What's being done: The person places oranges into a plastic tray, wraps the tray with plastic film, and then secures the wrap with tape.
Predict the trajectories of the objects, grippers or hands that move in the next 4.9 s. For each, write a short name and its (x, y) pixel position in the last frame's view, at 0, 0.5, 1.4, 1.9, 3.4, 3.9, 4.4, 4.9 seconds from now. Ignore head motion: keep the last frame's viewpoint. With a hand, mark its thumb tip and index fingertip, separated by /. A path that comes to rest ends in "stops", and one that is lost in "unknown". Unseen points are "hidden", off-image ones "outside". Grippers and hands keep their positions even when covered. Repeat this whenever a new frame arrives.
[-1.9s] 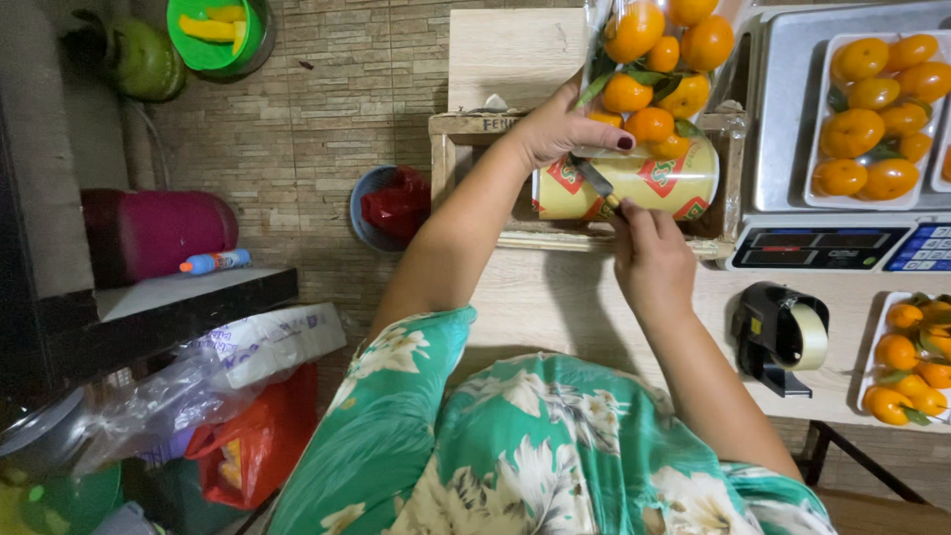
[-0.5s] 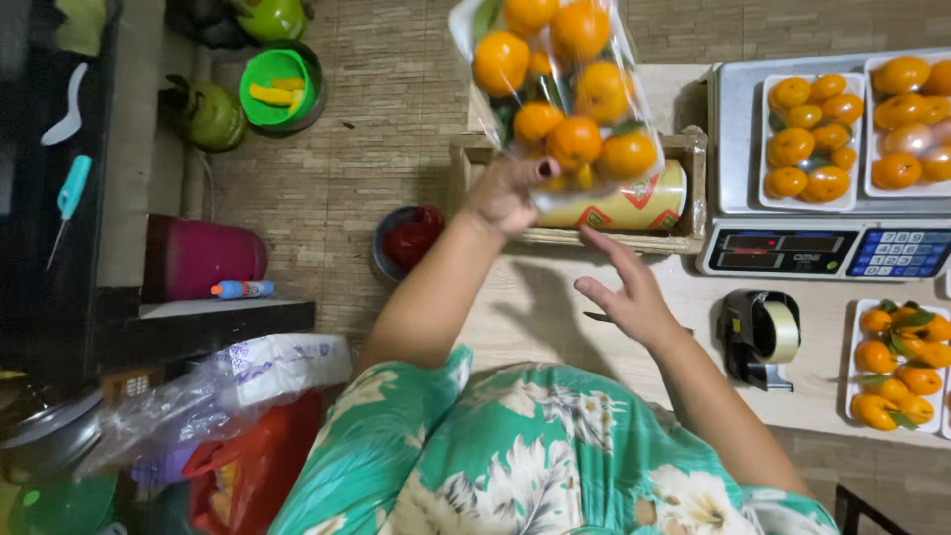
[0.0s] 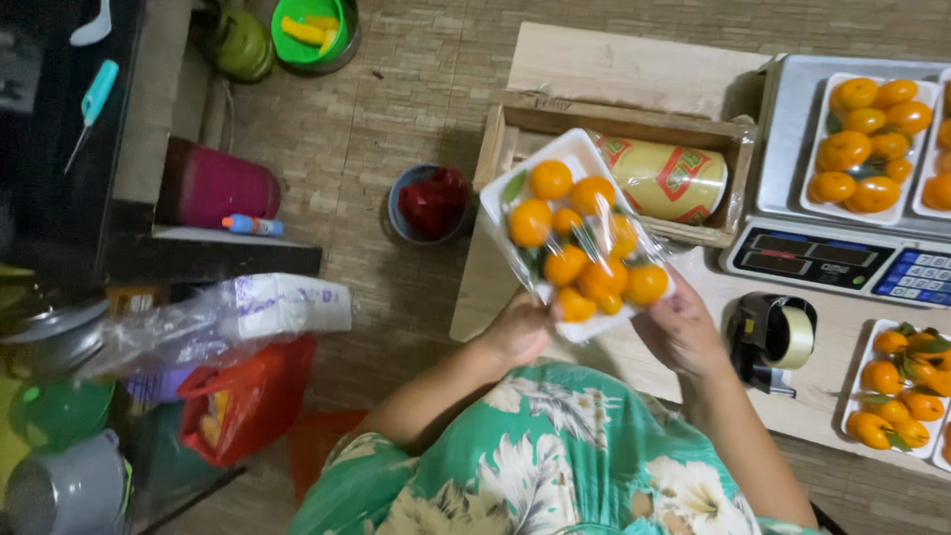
film-wrapped white tray of oranges: (580, 236) (615, 387) (572, 421) (587, 424) (604, 407) (597, 394) (614, 260) (642, 380)
left hand: (564, 306)/(588, 258) (554, 363)/(596, 331) (546, 434)/(565, 400) (552, 370)/(530, 392) (559, 342)/(592, 348) (512, 301)/(580, 340) (495, 263)/(538, 242) (581, 333)/(625, 284)
right hand: (646, 301)/(638, 257) (715, 406)/(681, 349) (556, 372)/(553, 361) (540, 337)/(547, 335) (652, 380)/(633, 373) (649, 355)/(617, 336) (661, 310)/(631, 268) (683, 333)/(657, 327)

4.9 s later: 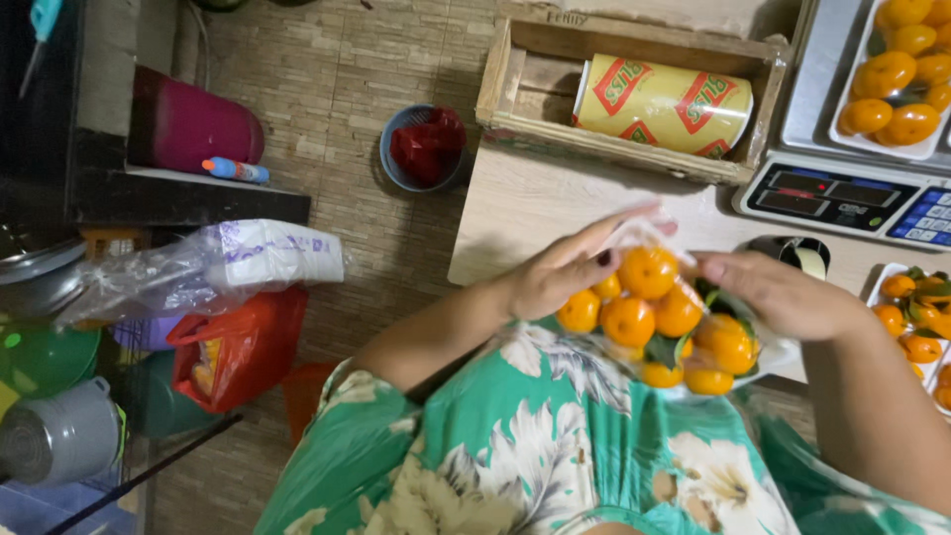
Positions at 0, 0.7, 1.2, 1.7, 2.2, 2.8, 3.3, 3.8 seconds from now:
film-wrapped white tray of oranges: (666, 315) (627, 342) (619, 342) (645, 345) (624, 336) (632, 342) stops
left hand: (614, 258)/(659, 209) (606, 380)/(642, 294) (597, 380)/(624, 294) (596, 390)/(634, 295) (597, 372)/(595, 303) (591, 280)/(632, 291) (598, 276)/(637, 309) (604, 272)/(640, 308)
right hand: (708, 268)/(675, 264) (621, 317)/(606, 289) (614, 318)/(603, 289) (646, 267)/(630, 264) (604, 301)/(615, 296) (587, 250)/(590, 263) (741, 295)/(739, 299) (733, 343)/(723, 338)

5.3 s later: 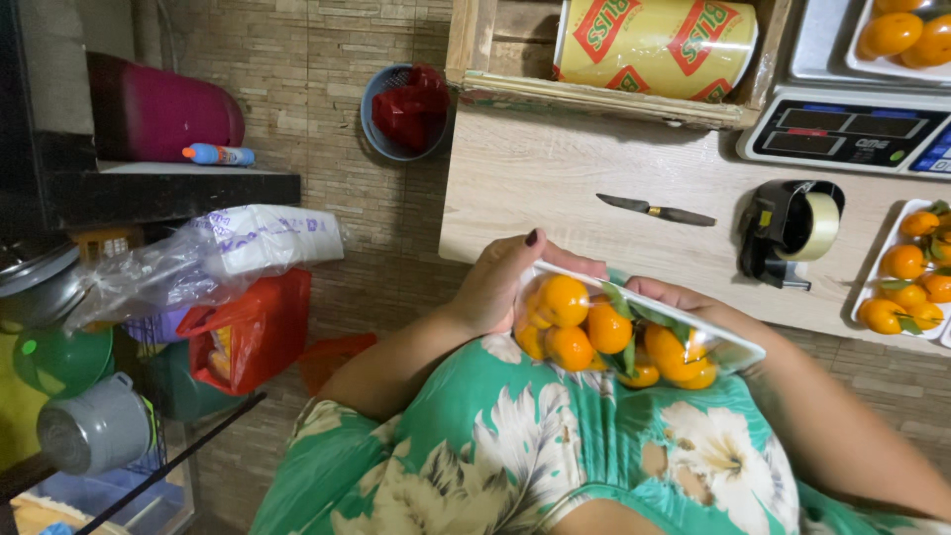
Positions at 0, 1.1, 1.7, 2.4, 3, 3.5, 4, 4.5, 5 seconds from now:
film-wrapped white tray of oranges: (627, 327) (645, 239) (663, 243) (689, 263) (703, 262) (703, 262) (674, 243) stops
left hand: (538, 238)/(591, 275) (658, 176)/(676, 140) (686, 204)/(684, 169) (727, 266)/(743, 209) (824, 217)/(824, 232) (789, 245)/(866, 181) (673, 253)/(695, 209) (670, 262)/(696, 220) (676, 257)/(696, 214)
right hand: (655, 312)/(628, 309) (618, 289)/(711, 251) (670, 290)/(718, 260) (790, 275)/(799, 273) (818, 295)/(813, 306) (810, 326)/(808, 325) (714, 234)/(771, 223) (707, 227)/(756, 229) (708, 233)/(753, 235)

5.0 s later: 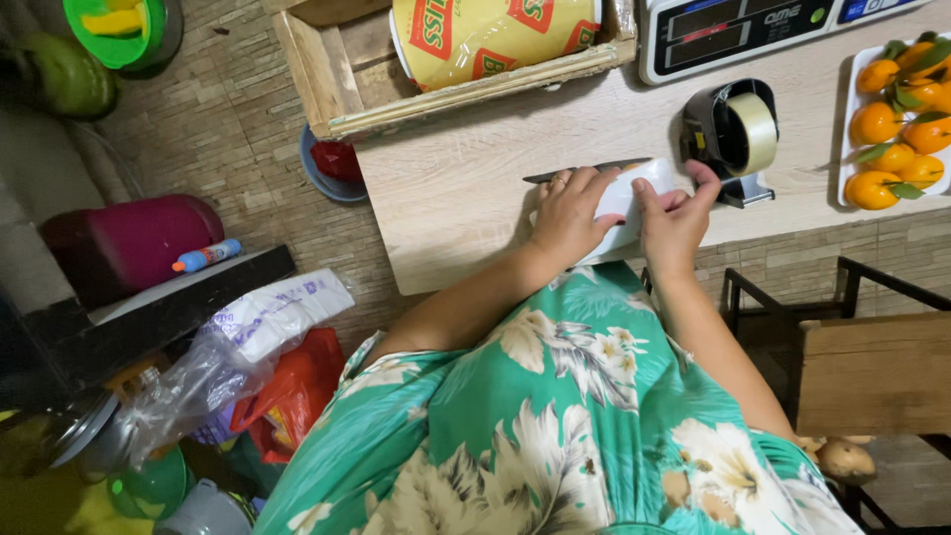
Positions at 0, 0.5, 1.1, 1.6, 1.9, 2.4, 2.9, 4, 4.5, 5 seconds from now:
film-wrapped white tray of oranges: (618, 211) (614, 205) (592, 207) (592, 207) (603, 206) (607, 208) (610, 207) (594, 211) (589, 184) (629, 213)
left hand: (618, 221)/(618, 172) (647, 216)/(646, 154) (684, 204)/(729, 163) (679, 216)/(724, 172) (555, 245)/(543, 180) (542, 237)/(536, 197) (550, 243)/(544, 203) (546, 259)/(514, 194) (589, 222)/(550, 157) (623, 229)/(639, 179)
right hand: (643, 182)/(691, 167) (777, 206)/(808, 203) (771, 206)/(767, 217) (775, 218)/(782, 220) (662, 246)/(718, 198) (560, 217)/(586, 223) (556, 212)/(588, 223) (607, 205)/(657, 164) (598, 235)/(602, 232) (754, 185)/(758, 182)

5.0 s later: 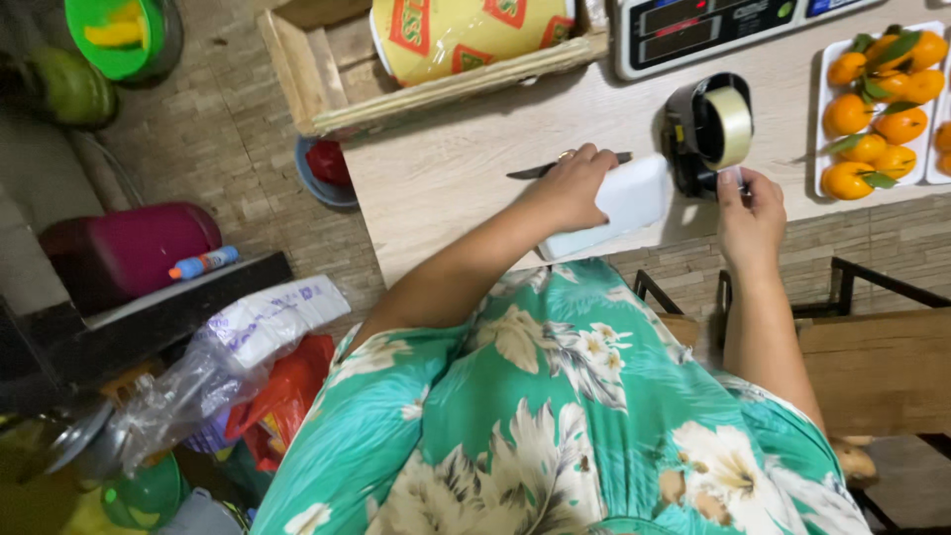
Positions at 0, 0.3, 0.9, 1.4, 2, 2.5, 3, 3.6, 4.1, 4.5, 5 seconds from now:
film-wrapped white tray of oranges: (609, 205) (601, 199) (613, 201) (611, 194) (615, 209) (617, 211) (616, 209) (606, 194) (593, 187) stops
left hand: (602, 220)/(616, 171) (633, 200)/(643, 120) (700, 108)/(736, 119) (632, 180)/(628, 128) (605, 229)/(616, 169) (605, 233)/(617, 177) (608, 228)/(615, 173) (633, 210)/(645, 138) (654, 195)/(698, 147) (647, 207)/(689, 147) (550, 223)/(540, 167)
right hand: (728, 174)/(733, 171) (718, 178)/(725, 179) (736, 208)/(732, 213) (753, 233)/(749, 227) (646, 178)/(682, 168) (641, 176)/(679, 181) (641, 180)/(673, 190) (752, 176)/(749, 174) (731, 197)/(723, 202) (750, 218)/(747, 219) (570, 201)/(600, 195)

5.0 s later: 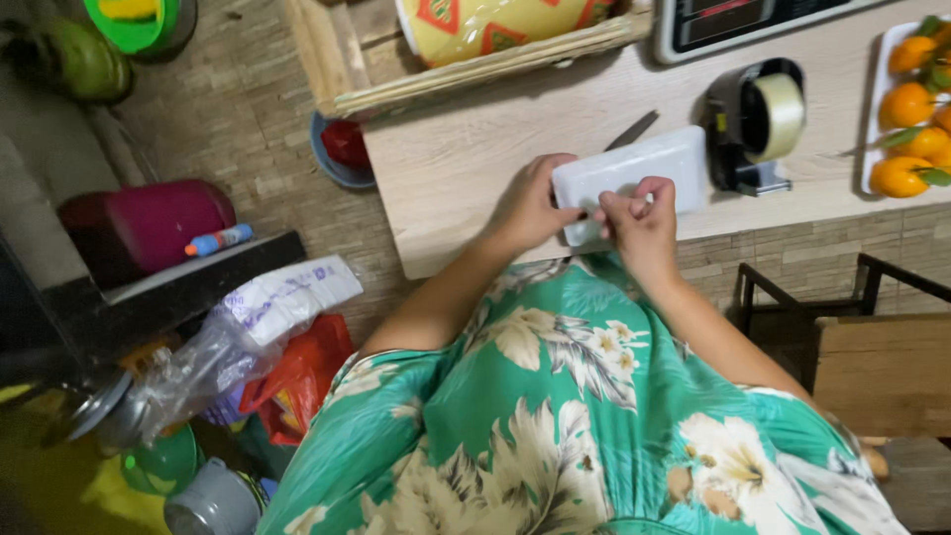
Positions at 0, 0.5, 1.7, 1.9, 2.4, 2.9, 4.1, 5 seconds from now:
film-wrapped white tray of oranges: (630, 183) (621, 185) (618, 183) (627, 193) (718, 34) outside outside hidden
small dark-handled knife: (624, 138) (624, 138) (624, 138) (624, 138) (624, 138) (624, 138) (624, 138) (579, 161)
unwrapped white tray of leafy oranges: (915, 110) (915, 110) (915, 110) (915, 110) (915, 110) (915, 110) (944, 123) (502, 173)
left hand: (581, 215)/(573, 156) (565, 222)/(563, 174) (579, 207)/(570, 150) (568, 193)/(574, 150) (690, 37)/outside outside outside/(931, 21) (441, 141)/(449, 119)
right hand: (605, 194)/(636, 188) (576, 176)/(604, 188) (645, 213)/(674, 166) (654, 223)/(685, 179) (783, 151)/(717, 154) outside outside (591, 178)/(577, 156)

